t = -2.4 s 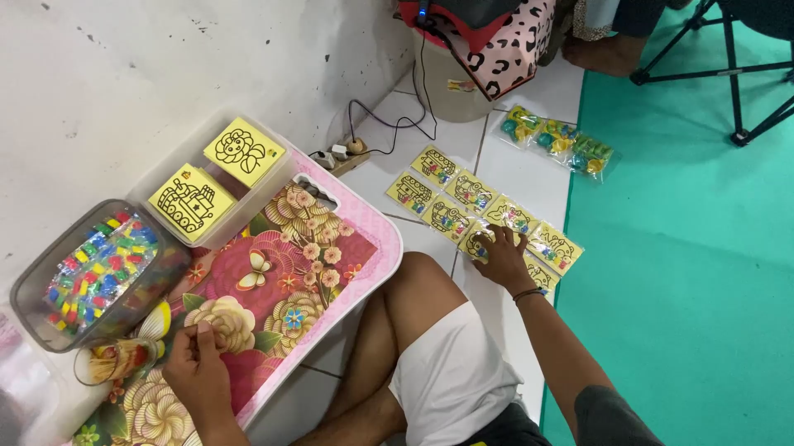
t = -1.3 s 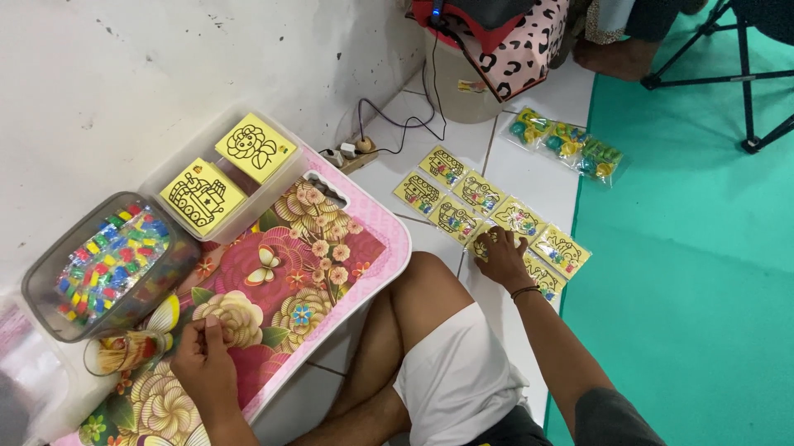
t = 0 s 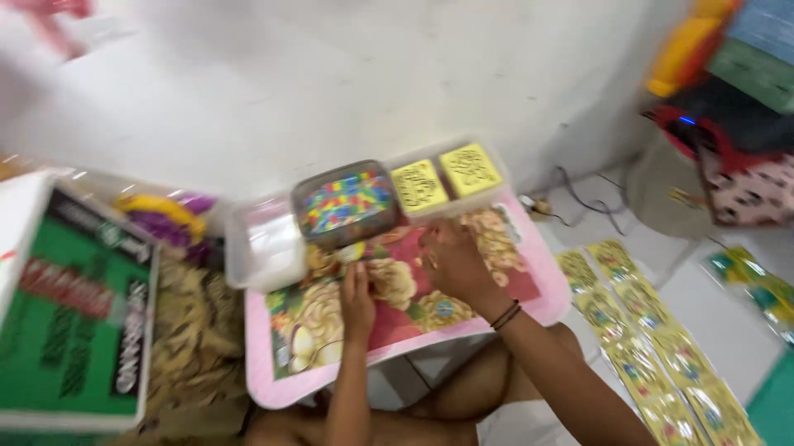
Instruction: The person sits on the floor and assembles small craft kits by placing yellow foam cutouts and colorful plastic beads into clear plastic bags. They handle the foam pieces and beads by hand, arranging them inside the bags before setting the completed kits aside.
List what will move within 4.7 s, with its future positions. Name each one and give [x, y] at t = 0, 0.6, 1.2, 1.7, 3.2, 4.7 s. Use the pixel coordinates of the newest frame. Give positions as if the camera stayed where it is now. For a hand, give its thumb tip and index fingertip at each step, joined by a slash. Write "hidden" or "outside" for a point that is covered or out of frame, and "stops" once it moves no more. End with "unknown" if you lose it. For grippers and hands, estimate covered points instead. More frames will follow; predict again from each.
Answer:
clear plastic bag: hidden hidden hidden hidden [357, 245] [396, 251]
left hand: [362, 266]/[379, 270] [362, 269]/[373, 265] [246, 254]/[249, 249] [286, 256]/[269, 248] [326, 246]/[337, 238] [377, 269]/[380, 254]
right hand: [423, 259]/[423, 248] [388, 266]/[399, 263] [387, 262]/[402, 264] [393, 258]/[411, 262] [406, 245]/[425, 263] [426, 226]/[427, 226]

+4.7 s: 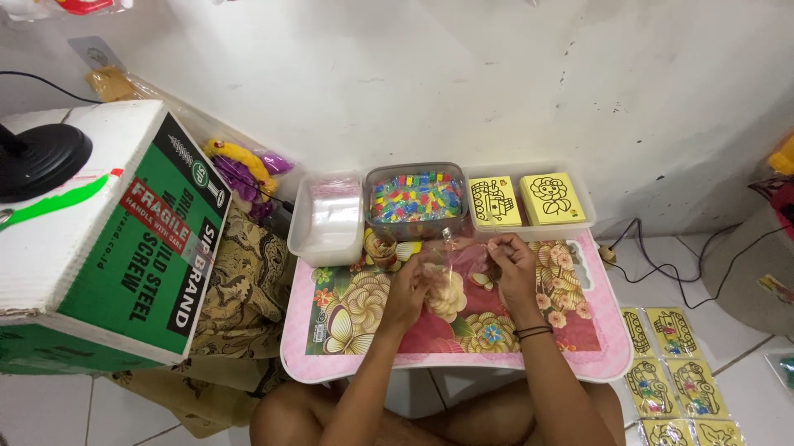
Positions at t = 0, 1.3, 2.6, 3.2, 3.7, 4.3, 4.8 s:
clear plastic bag: [454, 260] [457, 257] [455, 257] [455, 259] [459, 263] [473, 256] [464, 254]
left hand: [432, 273]/[437, 259] [423, 259]/[425, 277] [426, 263]/[429, 265] [418, 256]/[422, 271] [433, 267]/[429, 278] [426, 264]/[428, 278] [423, 261]/[427, 275]
right hand: [492, 243]/[492, 243] [493, 247]/[493, 253] [508, 239]/[477, 232] [491, 242]/[481, 259] [514, 245]/[499, 264] [543, 233]/[534, 238] [536, 215]/[552, 206]

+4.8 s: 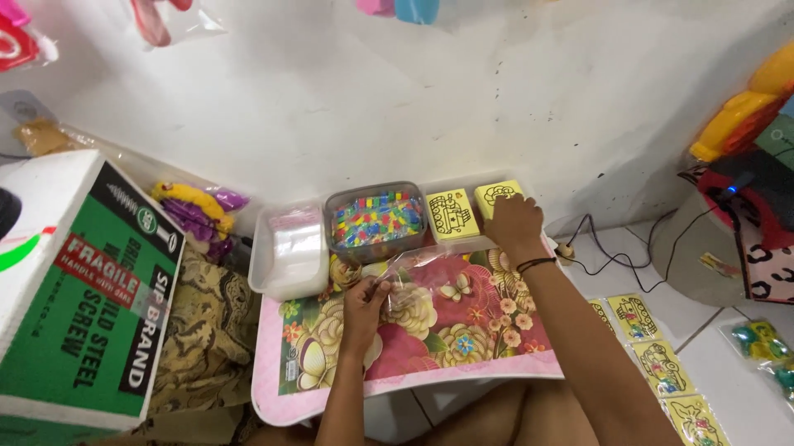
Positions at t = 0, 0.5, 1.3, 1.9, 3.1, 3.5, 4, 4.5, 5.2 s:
yellow card with tank drawing: [452, 214] [452, 214] [451, 213] [449, 201] [488, 247] [484, 260] [482, 263] [472, 270] [447, 278]
left hand: [385, 281]/[391, 294] [388, 281]/[394, 293] [389, 281]/[394, 294] [389, 281]/[394, 295] [384, 280]/[389, 290] [384, 280]/[389, 289] [386, 281]/[392, 288] [390, 283]/[393, 286] [370, 278]/[395, 289]
right hand: [490, 222]/[505, 213] [488, 218]/[494, 217] [469, 226]/[484, 225] [468, 211]/[473, 205] [498, 258]/[504, 243] [497, 257]/[502, 241] [494, 257]/[500, 242] [487, 260]/[488, 247] [457, 273]/[464, 254]

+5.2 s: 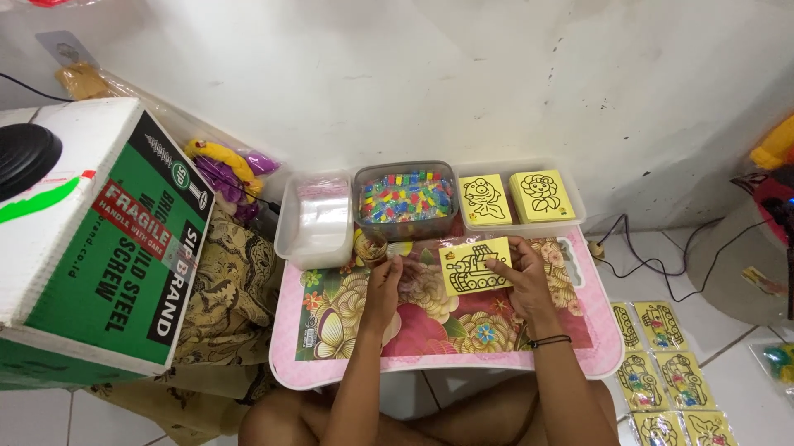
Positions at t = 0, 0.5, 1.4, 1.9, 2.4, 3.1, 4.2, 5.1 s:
yellow card with tank drawing: [475, 265] [460, 263] [435, 267] [441, 261] [436, 262] [432, 265] [435, 267] [429, 264]
left hand: [396, 255]/[420, 269] [419, 269]/[423, 269] [424, 271]/[424, 269] [422, 269]/[422, 266] [422, 270]/[422, 267] [417, 268]/[416, 258] [414, 272]/[417, 261] [408, 265]/[412, 257]
right hand: [487, 261]/[495, 242] [487, 259]/[488, 252] [466, 274]/[467, 262] [473, 271]/[478, 250] [471, 267]/[471, 260] [471, 271]/[469, 258] [472, 263]/[471, 249] [520, 244]/[486, 253]

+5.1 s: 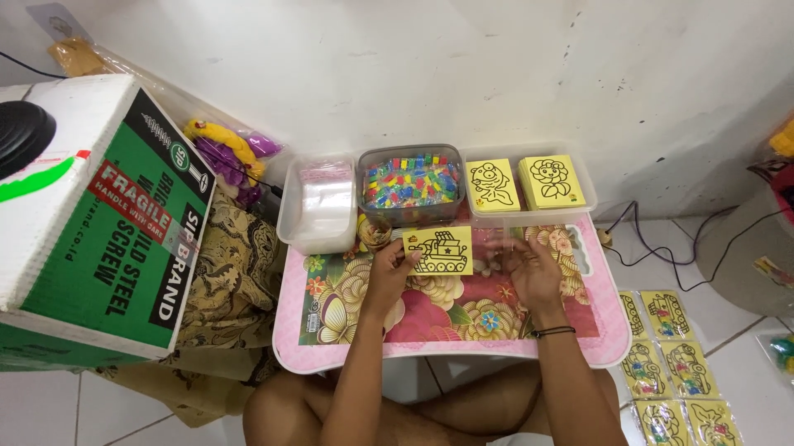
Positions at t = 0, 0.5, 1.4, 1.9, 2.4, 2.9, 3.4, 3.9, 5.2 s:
clear plastic bag: [453, 250] [457, 260] [470, 259] [467, 261] [466, 258] [461, 252] stops
yellow card with tank drawing: [438, 251] [443, 260] [455, 259] [451, 261] [450, 258] stops
left hand: [417, 252]/[421, 244] [421, 257]/[426, 249] [427, 256]/[419, 282] [426, 256]/[418, 281] [421, 257]/[433, 262] [416, 255]/[428, 255] [421, 250]/[435, 256] [423, 251]/[425, 274] [425, 250]/[428, 272]
right hand: [534, 232]/[499, 241] [477, 263]/[476, 253] [486, 254]/[486, 257] [480, 257]/[480, 257] [485, 253]/[490, 231] [533, 233]/[515, 222] [531, 232]/[525, 217] [484, 192]/[482, 172] [499, 193]/[501, 170]

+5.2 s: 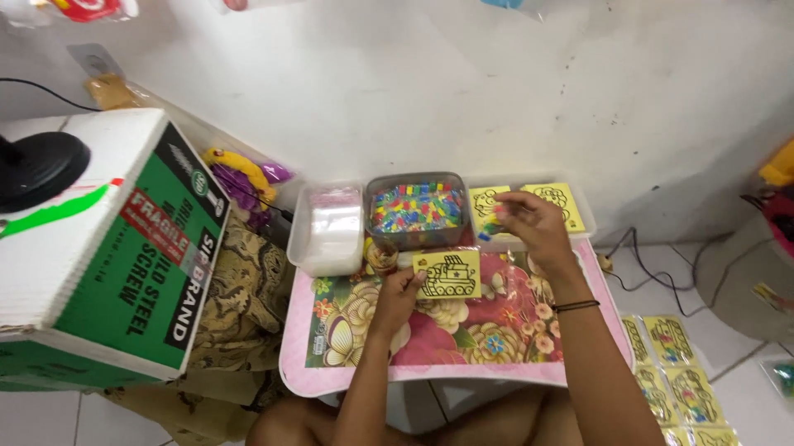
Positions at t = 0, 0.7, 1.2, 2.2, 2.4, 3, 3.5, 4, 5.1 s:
clear plastic bag: [463, 274] [465, 276] [464, 275] [465, 283] [467, 287] [473, 297] stops
yellow card with tank drawing: [447, 275] [446, 277] [444, 277] [450, 283] [452, 286] [458, 296] stops
small packet of colorful beads: [494, 223] [508, 264] [510, 266] [483, 276] [479, 277] [475, 283] [470, 291] [457, 288] [454, 288]
left hand: [425, 272]/[428, 293] [420, 272]/[431, 287] [420, 271]/[432, 285] [421, 281]/[432, 278] [422, 281]/[433, 284] [436, 284]/[433, 307] [450, 291]/[430, 315] [437, 291]/[439, 300] [442, 293]/[444, 304]
right hand: [496, 218]/[497, 196] [524, 252]/[527, 244] [513, 267]/[528, 244] [481, 283]/[495, 255] [482, 288]/[492, 261] [476, 296]/[482, 285] [475, 306]/[481, 291] [465, 308]/[472, 293] [473, 296]/[475, 291]

